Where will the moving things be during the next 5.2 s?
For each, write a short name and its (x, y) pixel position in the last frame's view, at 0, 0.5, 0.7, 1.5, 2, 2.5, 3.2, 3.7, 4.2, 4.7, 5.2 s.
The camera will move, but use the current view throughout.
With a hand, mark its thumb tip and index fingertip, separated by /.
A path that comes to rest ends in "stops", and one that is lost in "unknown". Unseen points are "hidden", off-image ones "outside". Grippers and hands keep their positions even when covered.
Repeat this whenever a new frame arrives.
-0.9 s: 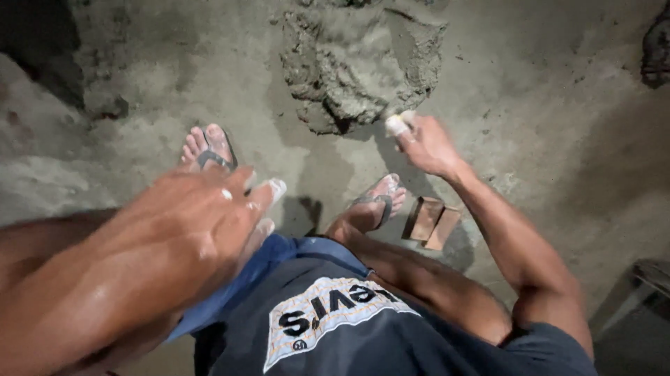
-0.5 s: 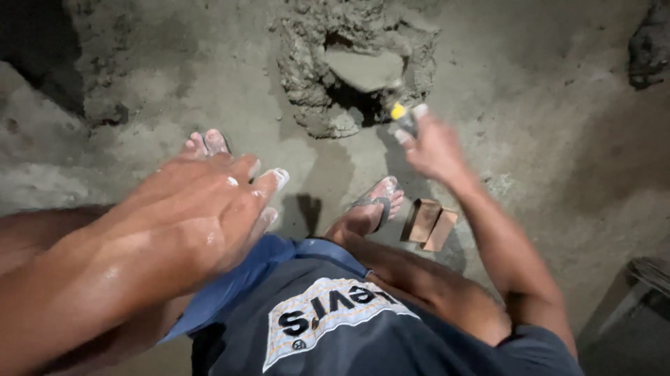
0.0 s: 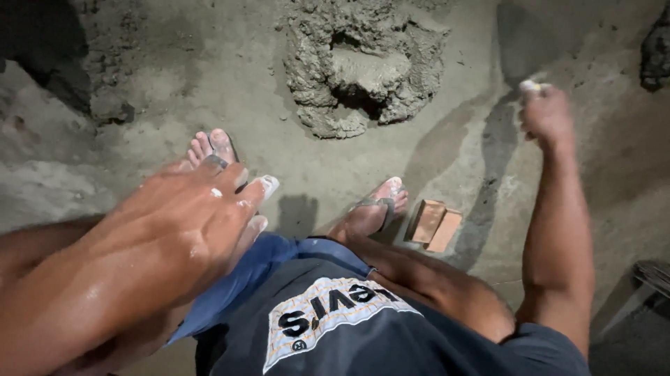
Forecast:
trowel with yellow and grey handle: (526, 65) (411, 77) (425, 80) (486, 118) (411, 88) (402, 102) (356, 103) (387, 79) (412, 45) outside (264, 156)
left hand: (254, 226)/(257, 187) (277, 218)/(276, 196) (278, 211)/(267, 195) (263, 202)/(245, 197) (267, 222)/(264, 197) (245, 227)/(282, 173) (270, 241)/(270, 208) (238, 146)/(213, 176) (180, 126)/(192, 126) (127, 113)/(142, 113) (122, 125)/(131, 115)
right hand: (522, 87)/(519, 104) (429, 108)/(441, 110) (428, 122)/(440, 144) (492, 146)/(490, 163) (418, 120)/(425, 139) (404, 156)/(412, 159) (358, 130)/(376, 151) (400, 122)/(410, 116) (380, 97)/(390, 85) (353, 55)/(366, 55) (283, 171)/(289, 176)

